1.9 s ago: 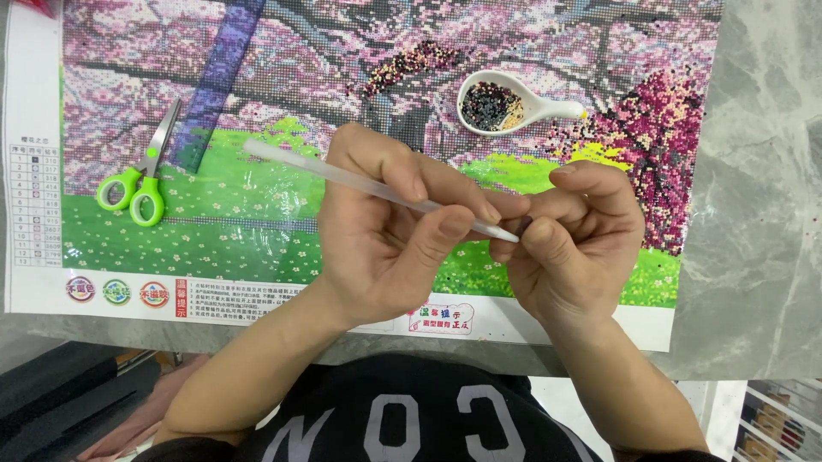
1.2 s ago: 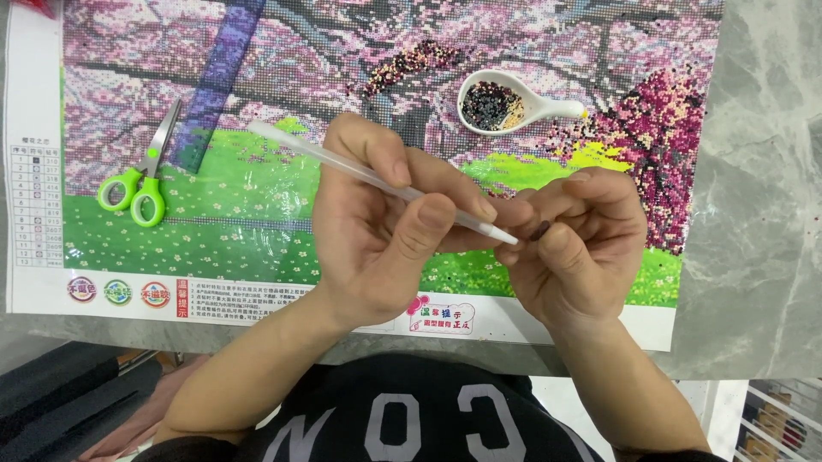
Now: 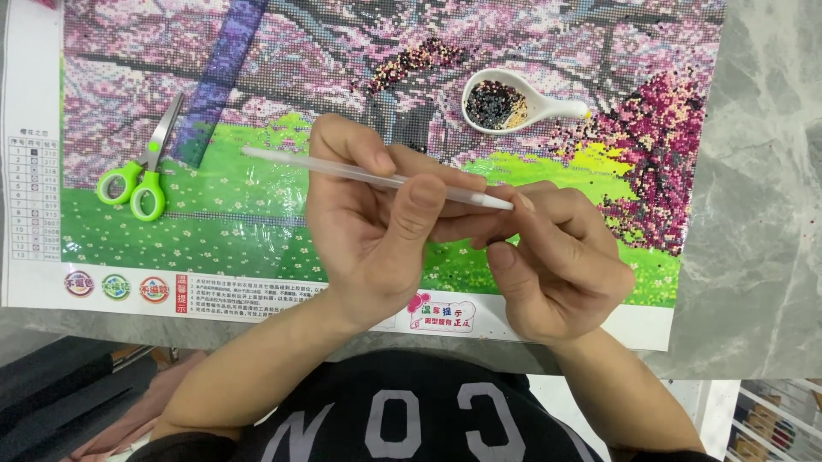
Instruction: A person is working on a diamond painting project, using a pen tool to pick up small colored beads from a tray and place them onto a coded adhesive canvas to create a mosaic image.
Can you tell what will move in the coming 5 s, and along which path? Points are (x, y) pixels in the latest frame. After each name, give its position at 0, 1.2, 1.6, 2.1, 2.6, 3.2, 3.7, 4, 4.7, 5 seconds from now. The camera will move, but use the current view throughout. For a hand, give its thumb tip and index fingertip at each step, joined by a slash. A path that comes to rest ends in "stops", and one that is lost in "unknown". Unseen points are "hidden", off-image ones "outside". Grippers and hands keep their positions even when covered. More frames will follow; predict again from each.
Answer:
translucent white pen tool: (379, 180) (450, 175) (454, 185) (445, 174) (429, 192) (410, 154) (433, 151) (362, 91) (401, 134) (403, 134)
left hand: (430, 184)/(387, 171) (486, 205)/(471, 181) (484, 204)/(467, 187) (486, 197)/(464, 180) (469, 219)/(439, 194) (459, 173)/(444, 153) (468, 171)/(456, 152) (421, 116)/(394, 96) (439, 160)/(427, 142) (445, 159)/(429, 142)
right hand: (501, 247)/(515, 208) (624, 150)/(615, 149) (657, 146)/(647, 137) (647, 137)/(649, 133) (590, 128)/(636, 132) (652, 117)/(629, 127) (645, 96)/(674, 116) (567, 124)/(627, 118) (562, 159)/(601, 180) (490, 189)/(527, 214)

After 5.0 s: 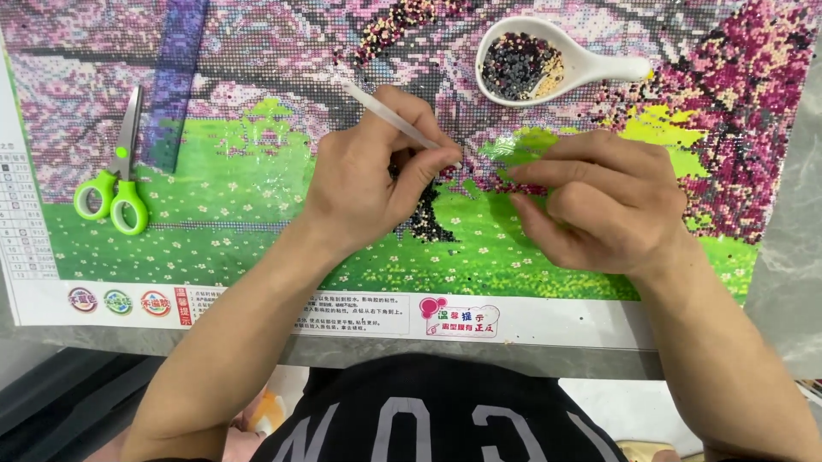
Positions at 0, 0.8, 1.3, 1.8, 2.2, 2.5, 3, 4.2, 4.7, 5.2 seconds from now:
translucent white pen tool: (399, 123) (97, 89) (307, 70) (328, 78) (333, 84) (333, 85) (330, 85) (277, 74) (285, 78) (263, 117)
left hand: (456, 151)/(433, 131) (185, 80)/(152, 64) (372, 95)/(343, 69) (389, 101)/(359, 80) (390, 101)/(362, 90) (391, 101)/(363, 93) (389, 101)/(363, 95) (331, 85)/(308, 73) (337, 92)/(315, 80) (323, 116)/(307, 119)
right hand: (514, 188)/(562, 217) (524, 153)/(560, 156) (435, 197)/(459, 187) (445, 175)/(466, 165) (445, 173)/(465, 168) (456, 177)/(462, 174) (460, 180)/(441, 148) (479, 275)/(502, 287) (493, 342)/(522, 334) (520, 251)/(585, 266)

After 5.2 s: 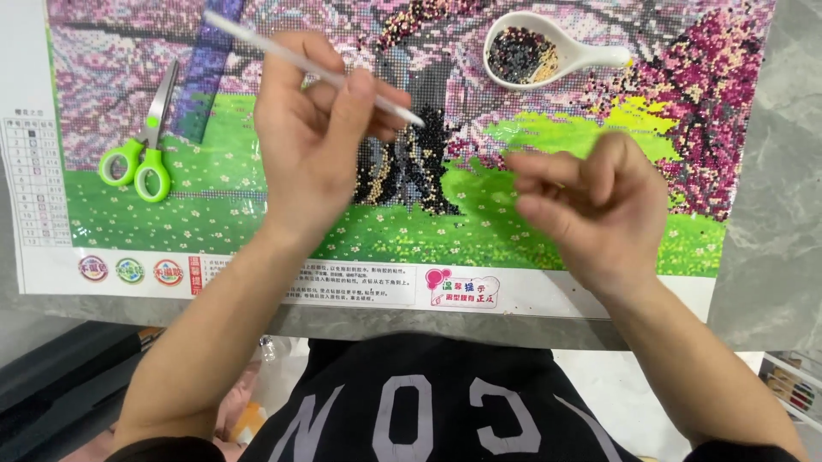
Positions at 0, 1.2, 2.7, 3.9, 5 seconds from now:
translucent white pen tool: (315, 68) (369, 272) (358, 238) (395, 83) (370, 64)
left hand: (365, 70)/(350, 74) (461, 261)/(424, 267) (462, 231)/(442, 211) (433, 101)/(410, 85) (418, 83)/(392, 67)
right hand: (526, 204)/(583, 212) (527, 229)/(570, 239) (526, 243)/(583, 249) (597, 70)/(639, 104) (449, 174)/(458, 146)

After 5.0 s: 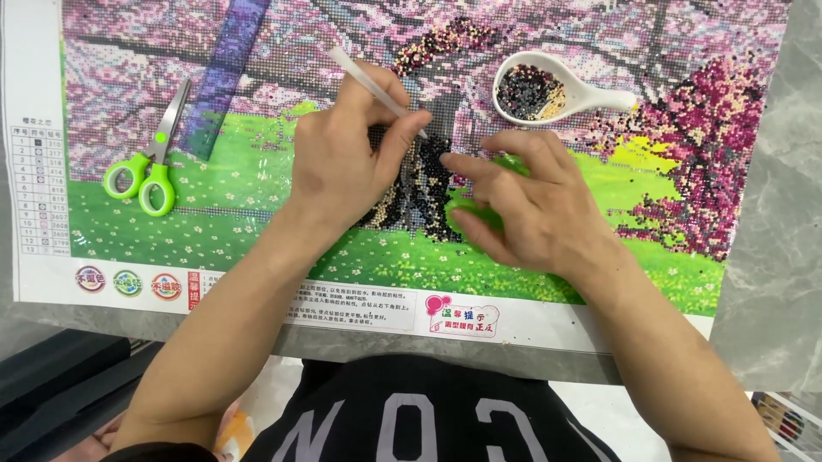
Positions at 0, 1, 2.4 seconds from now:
translucent white pen tool: (380, 94) (398, 100) (358, 88)
left hand: (427, 115)/(402, 98) (440, 125)/(414, 106) (419, 99)/(391, 95)
right hand: (453, 203)/(464, 177) (441, 206)/(472, 195) (535, 121)/(574, 132)

